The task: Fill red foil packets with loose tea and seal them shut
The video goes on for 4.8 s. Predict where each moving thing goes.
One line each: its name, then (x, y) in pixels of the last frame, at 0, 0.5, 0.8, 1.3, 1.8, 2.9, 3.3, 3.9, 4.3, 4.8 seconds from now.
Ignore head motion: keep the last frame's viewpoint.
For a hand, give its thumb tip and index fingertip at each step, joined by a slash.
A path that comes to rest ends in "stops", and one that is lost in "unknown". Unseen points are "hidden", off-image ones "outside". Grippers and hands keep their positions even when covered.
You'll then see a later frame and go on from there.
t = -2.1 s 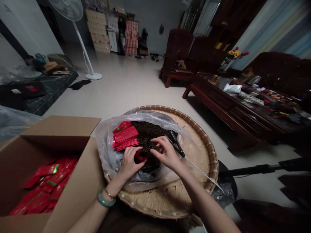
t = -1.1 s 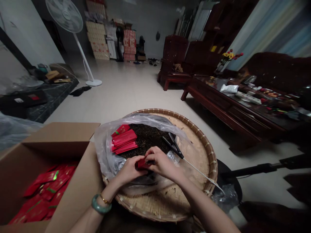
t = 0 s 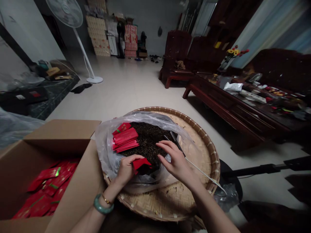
red foil packet: (141, 164) (146, 160) (148, 159) (151, 156) (150, 157) (148, 152) (149, 155) (149, 155) (148, 156) (149, 154)
black handheld heat sealer: (175, 143) (175, 143) (175, 143) (175, 143) (175, 143) (164, 143) (159, 144) (158, 144) (158, 144) (166, 138)
left hand: (139, 162)/(143, 160) (146, 172)/(147, 168) (147, 171)/(147, 166) (155, 166)/(154, 159) (157, 157)/(156, 153) (155, 153)/(154, 149) stops
right hand: (161, 156)/(156, 145) (154, 152)/(155, 155) (155, 148)/(155, 141) (149, 144)/(155, 149) (148, 142)/(153, 149) (164, 151)/(161, 140) (160, 148)/(155, 143) (159, 149)/(156, 143) (159, 149)/(155, 144) (165, 145)/(163, 137)

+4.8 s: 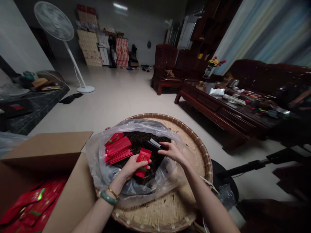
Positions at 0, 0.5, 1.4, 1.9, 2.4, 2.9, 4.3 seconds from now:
red foil packet: (143, 162) (144, 168) (115, 147) hidden hidden hidden hidden
red foil packet: hidden hidden hidden (122, 147) (123, 145) (123, 145) (142, 163)
black handheld heat sealer: (157, 146) (168, 148) stops
left hand: (149, 162)/(148, 158) (152, 168)/(150, 164) (151, 169)/(152, 166) (129, 144)/(128, 138) (127, 147)/(126, 142) (125, 146)/(127, 144) (142, 153)/(141, 153)
right hand: (158, 152)/(157, 143) (141, 154)/(145, 157) (128, 149)/(125, 149) (159, 151)/(158, 145) (166, 150)/(166, 137) (160, 150)/(159, 143) (146, 153)/(144, 151)

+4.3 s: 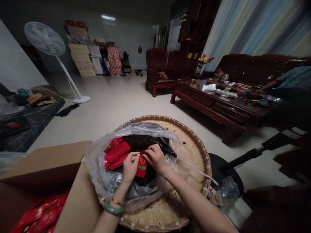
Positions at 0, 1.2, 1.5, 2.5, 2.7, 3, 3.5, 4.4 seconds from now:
red foil packet: (142, 165) (143, 158) (144, 158) (137, 157) stops
left hand: (140, 155)/(140, 155) (136, 153)/(138, 150) (142, 157)/(138, 147) (139, 158)/(135, 149) stops
right hand: (144, 154)/(143, 153) (147, 153)/(141, 155) (149, 146)/(143, 157) (150, 173)/(144, 159) (151, 170)/(145, 160) (151, 164)/(147, 159) (152, 151)/(150, 150) (155, 148)/(148, 149)

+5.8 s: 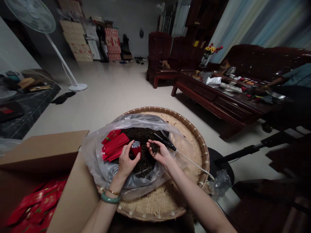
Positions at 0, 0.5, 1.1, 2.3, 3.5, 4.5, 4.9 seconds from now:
red foil packet: (136, 150) (137, 150) (141, 154) (138, 153) (138, 155) (137, 152) (138, 152)
handful of loose tea leaves: (155, 148) (156, 148) (155, 143) (144, 142) (140, 147) hidden hidden
left hand: (138, 152)/(134, 141) (139, 153)/(136, 142) (141, 156)/(142, 146) (135, 148)/(139, 144) (135, 148)/(140, 145) (136, 151)/(138, 144) (134, 150)/(133, 141)
right hand: (153, 142)/(150, 140) (158, 140)/(156, 141) (162, 134)/(156, 134) (148, 132)/(143, 135) (144, 135)/(135, 138) (144, 152)/(141, 153) (142, 153)/(138, 151)

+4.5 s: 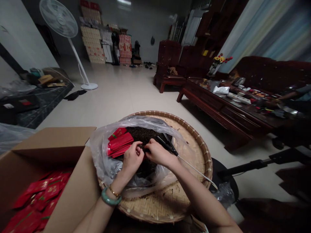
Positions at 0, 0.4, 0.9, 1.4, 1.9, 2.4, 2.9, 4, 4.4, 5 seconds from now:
red foil packet: (141, 151) (141, 151) (141, 152) (142, 154) (147, 148) (148, 149) (144, 155) stops
left hand: (140, 150)/(142, 144) (138, 149)/(138, 141) (138, 150)/(138, 142) (137, 149)/(137, 141) (145, 155)/(143, 143) (145, 157)/(146, 150) (147, 159)/(148, 155) stops
right hand: (147, 153)/(144, 153) (146, 153)/(142, 150) (145, 157)/(140, 142) (146, 154)/(141, 149) (153, 145)/(153, 145) (151, 154)/(151, 151) (151, 157)/(146, 154) (155, 152)/(155, 151) (168, 164)/(164, 165) (153, 156)/(152, 158)

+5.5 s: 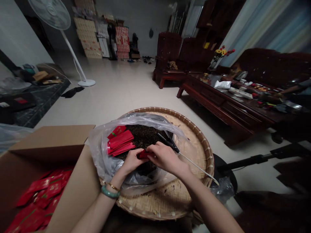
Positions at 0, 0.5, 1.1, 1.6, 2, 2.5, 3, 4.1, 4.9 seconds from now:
left hand: (148, 159)/(148, 155) (151, 166)/(150, 157) (152, 166)/(152, 160) (153, 165)/(149, 162) (148, 153)/(146, 149) (143, 152)/(143, 142) (140, 152)/(143, 145) (142, 151)/(144, 147) (144, 154)/(148, 148)
right hand: (150, 155)/(148, 153) (146, 151)/(152, 155) (140, 151)/(148, 155) (144, 148)/(148, 151) (152, 141)/(151, 144) (156, 158)/(153, 157) (156, 158)/(155, 157) (155, 149)/(157, 149) (152, 148)/(154, 148)

